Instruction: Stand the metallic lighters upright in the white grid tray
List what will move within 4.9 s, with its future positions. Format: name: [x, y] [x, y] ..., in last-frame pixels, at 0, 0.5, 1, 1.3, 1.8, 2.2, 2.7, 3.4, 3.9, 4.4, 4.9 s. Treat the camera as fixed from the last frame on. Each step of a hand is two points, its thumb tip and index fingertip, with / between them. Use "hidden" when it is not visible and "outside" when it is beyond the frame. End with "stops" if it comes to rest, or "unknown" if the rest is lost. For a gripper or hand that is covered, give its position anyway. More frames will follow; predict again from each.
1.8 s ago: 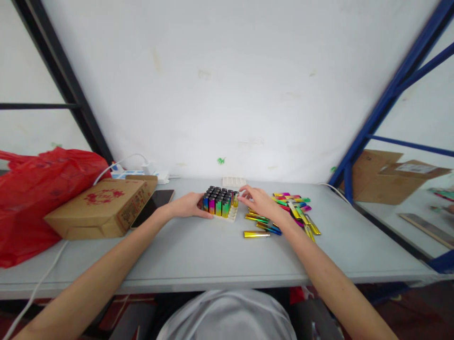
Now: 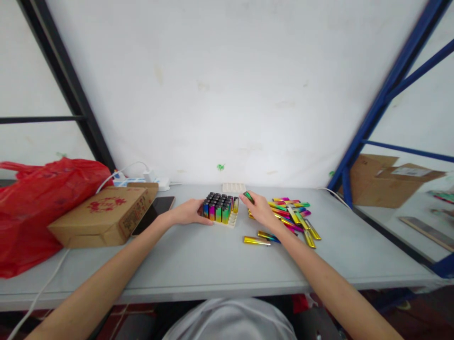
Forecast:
green and gold lighter: [249, 197] [251, 197] [242, 212] [236, 207] [235, 207] [235, 207] [235, 207] [235, 207] [235, 207] hidden hidden
red and gold lighter: hidden hidden hidden hidden [255, 208] [255, 207] [251, 197] [251, 200] [248, 197] [236, 209] [234, 212]
right hand: [241, 195]/[248, 205] [243, 193]/[249, 204] [236, 203]/[244, 211] [235, 205]/[242, 211] [252, 199]/[255, 204] [258, 210]/[258, 210] [251, 188]/[252, 195] [240, 197]/[250, 208] [241, 195]/[244, 204] [235, 206]/[241, 212] [238, 207]/[246, 215]

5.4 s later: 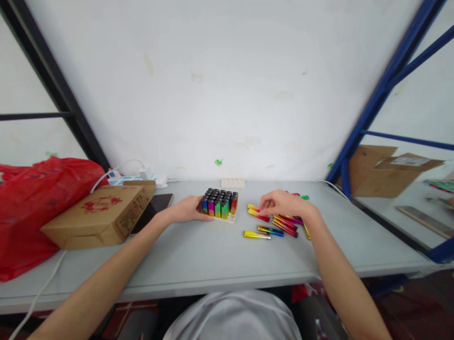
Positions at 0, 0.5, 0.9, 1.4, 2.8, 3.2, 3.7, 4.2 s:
blue and gold lighter: [270, 230] [268, 229] [255, 208] [249, 190] [247, 196] [234, 208] stops
right hand: [259, 213]/[261, 213] [274, 233]/[275, 232] [257, 205]/[257, 203] [247, 181]/[248, 184] [241, 196]/[246, 202] [235, 206]/[242, 213] [240, 202]/[247, 211] [282, 191]/[279, 190]

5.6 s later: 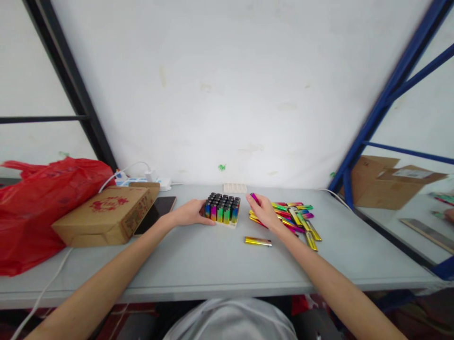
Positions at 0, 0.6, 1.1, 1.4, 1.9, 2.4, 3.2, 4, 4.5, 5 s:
white grid tray: [223, 221] [223, 222] [223, 222] [222, 222] [222, 221] [220, 220] [222, 221] [232, 199] [237, 198] [237, 198]
white grid tray: [235, 188] [235, 188] [235, 188] [235, 188] [235, 188] [235, 188] [235, 188] [257, 200] [229, 219] [242, 215]
magenta and gold lighter: [255, 199] [253, 200] [241, 215] [233, 218] [248, 192] stops
green and gold lighter: hidden hidden hidden hidden [273, 200] [275, 194] [258, 193] [281, 206] [253, 213] [252, 197]
left hand: [215, 224]/[210, 214] [215, 224]/[209, 214] [215, 224]/[213, 212] [215, 225]/[212, 212] [215, 224]/[212, 213] [215, 224]/[212, 212] [215, 224]/[211, 213] [230, 204]/[226, 195] [221, 207]/[215, 201] [234, 227]/[231, 214]
right hand: [246, 195]/[253, 207] [245, 199]/[250, 208] [237, 211]/[245, 219] [231, 219]/[240, 222] [267, 200]/[268, 203] [274, 197]/[272, 197] [252, 193]/[251, 193] [267, 208]/[266, 210] [242, 221]/[243, 216] [247, 190]/[243, 192]

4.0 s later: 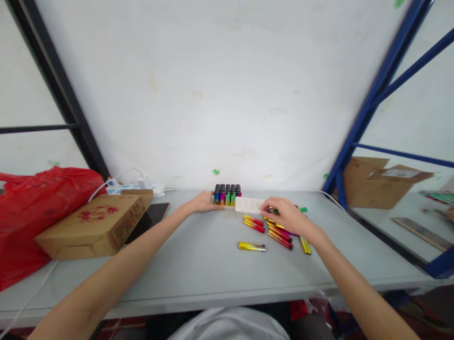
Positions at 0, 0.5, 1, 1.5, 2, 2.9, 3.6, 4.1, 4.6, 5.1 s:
white grid tray: [250, 205] [222, 225] [236, 220] [237, 220] [235, 225] [237, 225] stops
green and gold lighter: [272, 211] [245, 218] [244, 202] [248, 204] [237, 211] [221, 210] stops
red and gold lighter: [253, 220] hidden hidden hidden hidden hidden [255, 218] [249, 196] [248, 198] [247, 204]
left hand: [225, 209]/[221, 199] [215, 212]/[210, 206] [228, 233]/[226, 219] [228, 232]/[225, 215] [226, 238]/[226, 218] [227, 237]/[226, 220] [221, 235]/[220, 219] [223, 236]/[221, 220] stops
right hand: [261, 212]/[260, 214] [236, 226]/[237, 220] [240, 194]/[237, 197] [242, 200]/[250, 211] [235, 202]/[236, 210] [236, 208]/[236, 207] [251, 221]/[251, 222] [252, 193]/[253, 196] [249, 198]/[248, 193] [239, 201]/[245, 212]

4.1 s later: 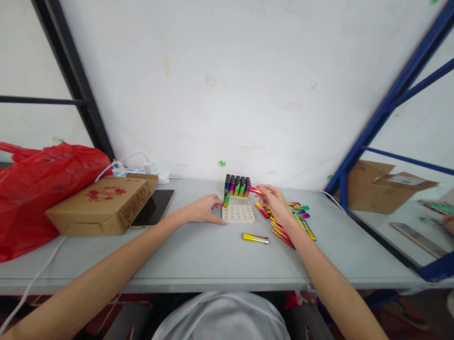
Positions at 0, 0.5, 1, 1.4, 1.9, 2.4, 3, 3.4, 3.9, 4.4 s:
red and gold lighter: [255, 190] [253, 191] [252, 197] [255, 199] [242, 207] [230, 204] stops
silver and gold lighter: [255, 238] [255, 238] [255, 238] [255, 238] [255, 238] [255, 238] [254, 238] [246, 213] [247, 195] [246, 201]
right hand: [258, 187]/[258, 190] [255, 191]/[254, 186] [244, 194]/[249, 205] [248, 197]/[254, 206] [236, 202]/[242, 209] [228, 204]/[232, 209] [261, 243]/[259, 239] [249, 210]/[248, 206] [243, 190]/[243, 196] [239, 199]/[246, 208]

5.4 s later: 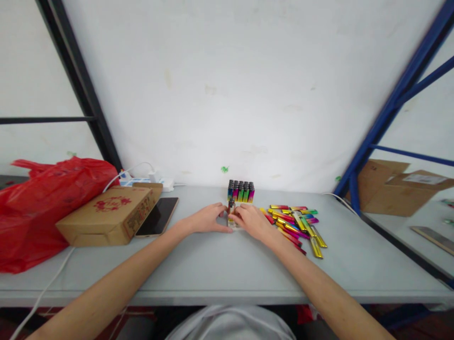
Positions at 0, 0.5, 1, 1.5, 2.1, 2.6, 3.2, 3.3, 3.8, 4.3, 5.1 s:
white grid tray: [236, 224] [245, 219] [244, 220] [244, 220] [244, 220] [245, 219] [244, 219] [244, 220] [244, 220] [240, 221] [239, 222]
green and gold lighter: hidden hidden hidden hidden hidden [299, 212] [297, 212] [296, 210] [265, 189] [250, 208] [241, 214]
right hand: [229, 216]/[234, 219] [273, 205]/[271, 203] [277, 208]/[275, 207] [297, 195]/[294, 194] [309, 223]/[307, 223] [291, 216]/[295, 221] [294, 208]/[299, 214] [294, 204]/[298, 208] [260, 185]/[264, 187] [241, 204]/[249, 215] [235, 207]/[243, 215]

